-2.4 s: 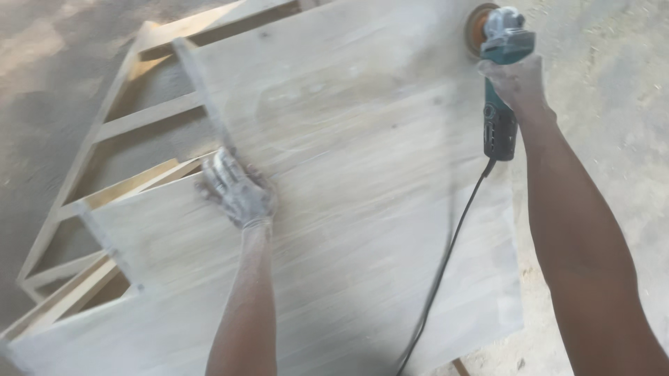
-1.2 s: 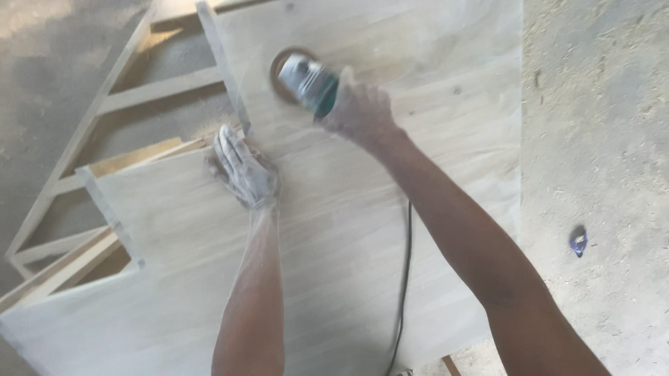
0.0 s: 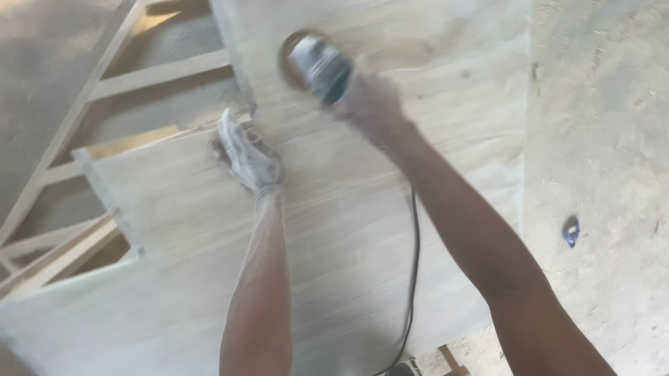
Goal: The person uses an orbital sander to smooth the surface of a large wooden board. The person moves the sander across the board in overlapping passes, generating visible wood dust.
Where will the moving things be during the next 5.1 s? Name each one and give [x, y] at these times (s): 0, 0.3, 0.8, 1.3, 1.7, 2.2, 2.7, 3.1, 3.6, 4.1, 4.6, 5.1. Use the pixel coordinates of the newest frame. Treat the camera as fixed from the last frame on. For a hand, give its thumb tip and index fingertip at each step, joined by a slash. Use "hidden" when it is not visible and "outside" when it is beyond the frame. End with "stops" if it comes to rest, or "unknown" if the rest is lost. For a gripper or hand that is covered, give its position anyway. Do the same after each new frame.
teal corded disc sander: [343, 86] [405, 107] [516, 60] [297, 39] [434, 12] [375, 18] [380, 17] [318, 20] [397, 17] [521, 13] [555, 31] outside
left hand: [253, 129]/[233, 110] [269, 127]/[238, 109] [273, 124]/[244, 105] [272, 124]/[241, 104] [275, 125]/[247, 106] [276, 120]/[248, 104] [274, 127]/[244, 109] [285, 126]/[255, 107] [295, 127]/[265, 105] [295, 127]/[267, 109] [301, 127]/[274, 112] [302, 123]/[274, 108]
right hand: [328, 104]/[357, 79] [386, 130]/[414, 98] [495, 45]/[518, 43] [294, 68]/[318, 31] [411, 26]/[433, 13] [353, 34]/[372, 12] [354, 32]/[379, 17] [299, 39]/[315, 2] [383, 49]/[413, 13] [498, 15]/outside [534, 33]/[554, 17] outside

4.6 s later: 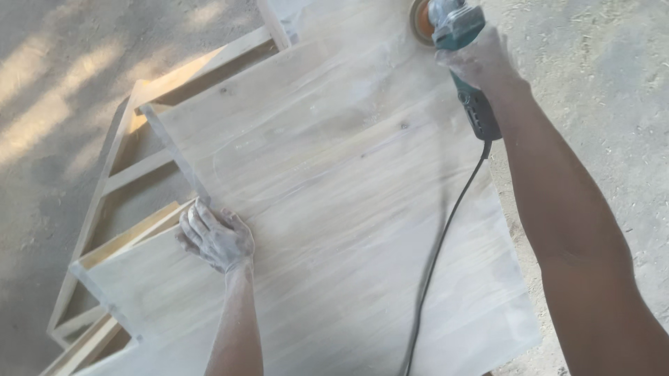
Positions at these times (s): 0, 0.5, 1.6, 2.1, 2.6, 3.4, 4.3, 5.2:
teal corded disc sander: [462, 54] [419, 26] [418, 50] [339, 127] [469, 102] [345, 38] [427, 18] [379, 13]
left hand: [225, 211]/[198, 203] [227, 206]/[197, 199] [224, 209]/[192, 200] [228, 214]/[196, 203] [225, 213]/[196, 204] [224, 209]/[193, 200] [233, 208]/[198, 196] [230, 200]/[200, 187]
right hand: [439, 63]/[459, 40] [394, 38]/[413, 23] [390, 61]/[414, 37] [333, 151]/[350, 111] [444, 114]/[463, 83] [328, 60]/[349, 20] [398, 32]/[424, 11] [343, 17]/outside

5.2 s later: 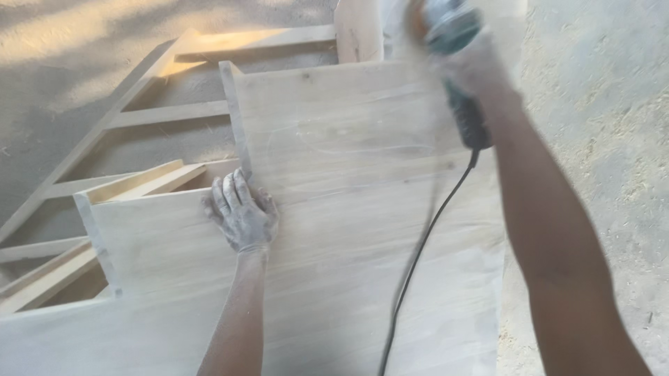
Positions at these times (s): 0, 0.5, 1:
teal corded disc sander: [458, 59] [476, 43] [437, 45]
right hand: [426, 52]/[448, 25] [448, 43]/[458, 32] [411, 59]/[440, 32]

